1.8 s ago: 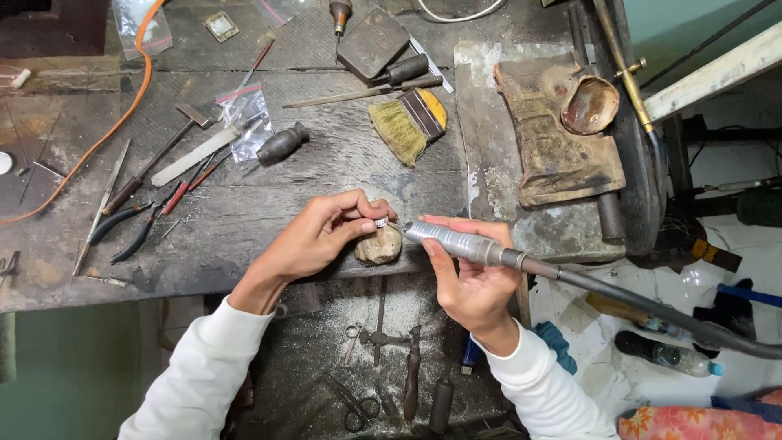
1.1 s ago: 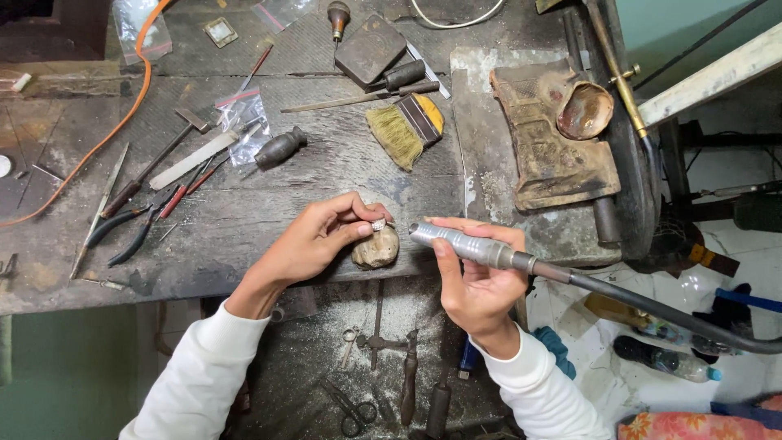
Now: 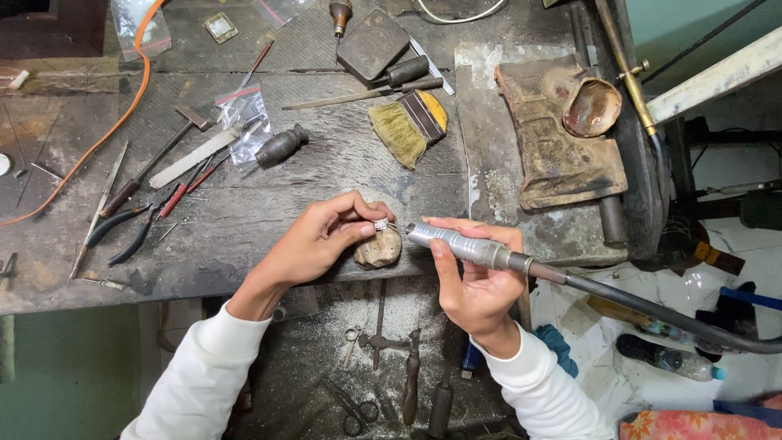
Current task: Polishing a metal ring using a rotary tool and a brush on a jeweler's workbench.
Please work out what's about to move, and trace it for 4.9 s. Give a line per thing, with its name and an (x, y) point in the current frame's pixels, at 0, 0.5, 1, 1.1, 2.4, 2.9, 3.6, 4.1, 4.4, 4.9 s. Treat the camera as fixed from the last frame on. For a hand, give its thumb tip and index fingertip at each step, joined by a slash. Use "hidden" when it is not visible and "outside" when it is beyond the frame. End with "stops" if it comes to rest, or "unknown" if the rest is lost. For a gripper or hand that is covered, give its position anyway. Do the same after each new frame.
right hand: (430, 243)/(460, 233) (430, 244)/(461, 234) (431, 242)/(462, 232) (430, 242)/(462, 233) (430, 243)/(461, 235) (428, 241)/(456, 231) (418, 242)/(444, 229) (417, 240)/(441, 225) (416, 238)/(441, 225) (439, 235)/(469, 223)

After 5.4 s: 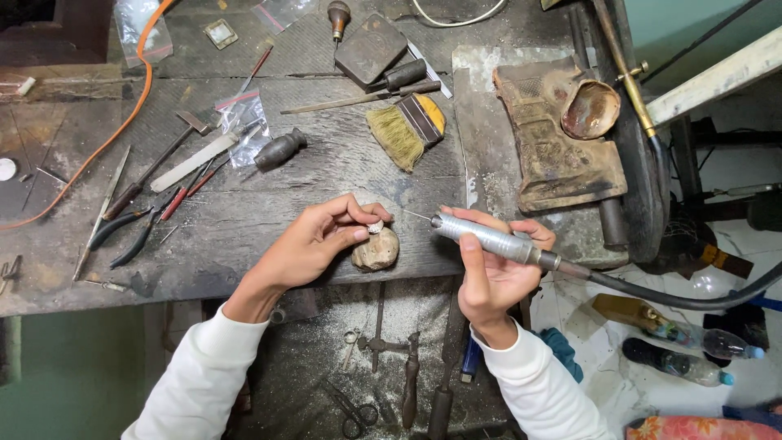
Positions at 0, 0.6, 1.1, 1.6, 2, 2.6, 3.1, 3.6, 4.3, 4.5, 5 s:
silver ring: (375, 227) (345, 218) (342, 221) (342, 221) (342, 221) (342, 221) (342, 221) (361, 223) (381, 229) stops
silver rotary tool handpiece: (491, 240) (490, 236) (488, 249) (479, 256) (452, 273) (467, 265) (474, 256) (481, 248) (472, 251) (470, 253) (466, 253)
flat gray file strip: (194, 161) (194, 161) (194, 161) (203, 155) (330, 272) (198, 191) (186, 160) stops
left hand: (367, 233)/(372, 227) (349, 230)/(354, 209) (347, 310)/(339, 284) (186, 168)/(188, 155) (338, 278)/(333, 264) (207, 195)/(198, 181) (231, 181)/(219, 161) (358, 233)/(365, 215) (372, 232)/(383, 222) (372, 233)/(381, 228) (374, 232)/(380, 229)
right hand: (462, 234)/(507, 224) (461, 231)/(506, 221) (468, 247)/(509, 239) (459, 258)/(495, 246) (431, 279)/(465, 264) (448, 270)/(482, 255) (447, 260)/(484, 240) (457, 254)/(496, 239) (442, 249)/(476, 241) (438, 249)/(474, 243) (426, 246)/(458, 236)

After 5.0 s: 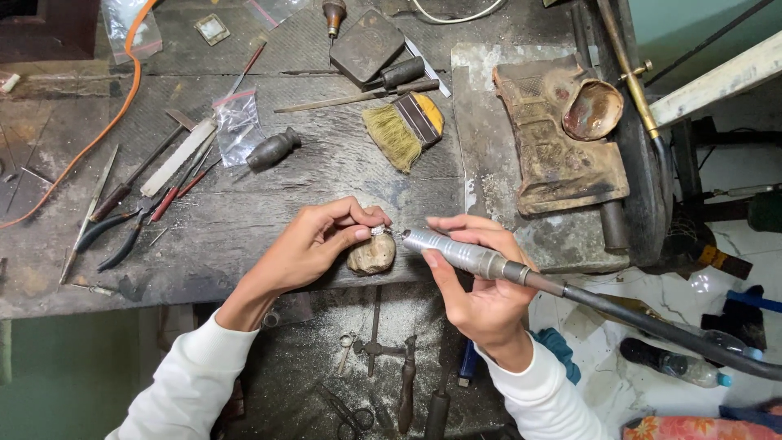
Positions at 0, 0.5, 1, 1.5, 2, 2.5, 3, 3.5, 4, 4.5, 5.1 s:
silver rotary tool handpiece: (464, 255) (460, 254) (462, 250) (467, 246) (492, 244) (472, 255) (466, 254) (459, 248) (463, 239) (463, 243) (479, 253)
right hand: (423, 248)/(457, 238) (422, 249)/(443, 235) (421, 246)/(442, 232) (420, 243)/(441, 229) (467, 243)/(524, 223) (436, 253)/(477, 246) (432, 249)/(468, 244) (414, 245)/(446, 231) (415, 236)/(441, 218) (409, 240)/(433, 225) (431, 243)/(478, 222)

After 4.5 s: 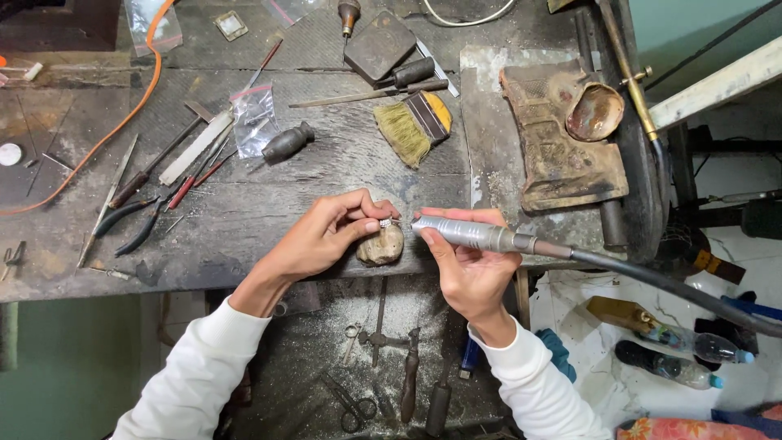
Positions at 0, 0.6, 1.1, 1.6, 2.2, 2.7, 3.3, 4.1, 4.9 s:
silver rotary tool handpiece: (472, 233) (488, 242) (486, 241) (478, 240) (472, 241) (469, 236) (470, 231) (493, 248) (480, 240)
right hand: (420, 230)/(443, 216) (442, 232)/(488, 213) (461, 239)/(494, 230) (449, 239)/(483, 232) (439, 239)/(472, 230) (430, 235)/(454, 220) (424, 228)/(445, 213) (445, 237)/(473, 221) (449, 239)/(484, 231)

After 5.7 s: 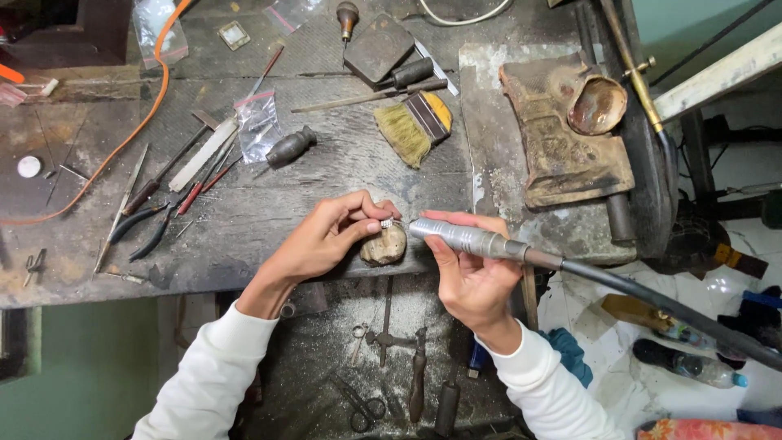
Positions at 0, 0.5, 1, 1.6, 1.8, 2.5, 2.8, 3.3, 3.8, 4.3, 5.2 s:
silver rotary tool handpiece: (467, 240) (466, 242) (483, 252) (483, 250) (477, 249) (477, 247) (474, 245) (471, 247) (476, 245) (468, 239) (489, 235)
right hand: (426, 236)/(450, 220) (423, 238)/(442, 225) (435, 246)/(477, 237) (444, 245)/(493, 236) (440, 246)/(486, 240) (440, 242)/(485, 237) (433, 241)/(477, 234) (431, 245)/(468, 234) (443, 245)/(481, 236) (428, 239)/(454, 223) (445, 229)/(472, 216)

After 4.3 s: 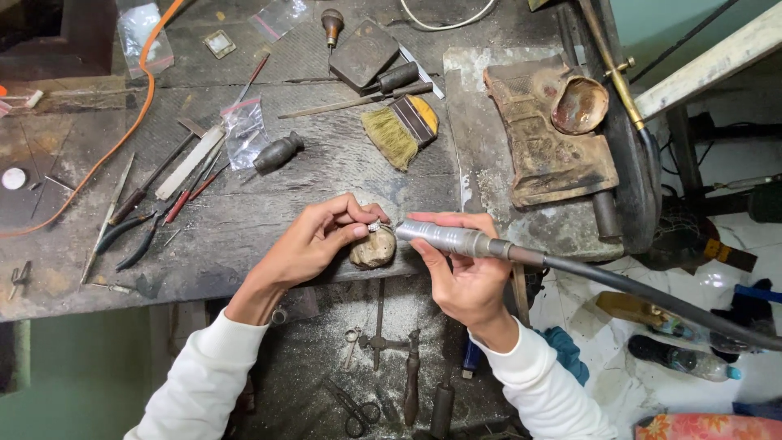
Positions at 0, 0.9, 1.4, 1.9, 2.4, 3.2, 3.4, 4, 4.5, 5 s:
silver ring: (374, 226) (374, 226) (371, 224) (324, 257) (326, 287) (313, 315) (315, 321) (325, 372) (332, 351) (341, 350)
silver rotary tool handpiece: (455, 240) (474, 234) (532, 124) (523, 104) stops
yellow bristle brush: (401, 130) (401, 130) (401, 130) (401, 130) (392, 129) (367, 305) (364, 307) (386, 276) (421, 165) (418, 227)
left hand: (367, 230)/(374, 225) (366, 231)/(373, 224) (362, 233)/(366, 221) (301, 254)/(314, 253) (304, 280)/(321, 280) (309, 322)/(308, 296) (322, 330)/(316, 306) (329, 384)/(331, 360) (337, 360)/(333, 342) (339, 362)/(339, 347)
right hand: (415, 240)/(439, 223) (431, 230)/(456, 216) (558, 123)/(544, 117) (420, 156)/(437, 114) (393, 159)/(407, 87) (385, 320)/(391, 303) (381, 317)/(384, 297) (414, 297)/(393, 274) (455, 171)/(409, 153) (452, 238)/(403, 238)

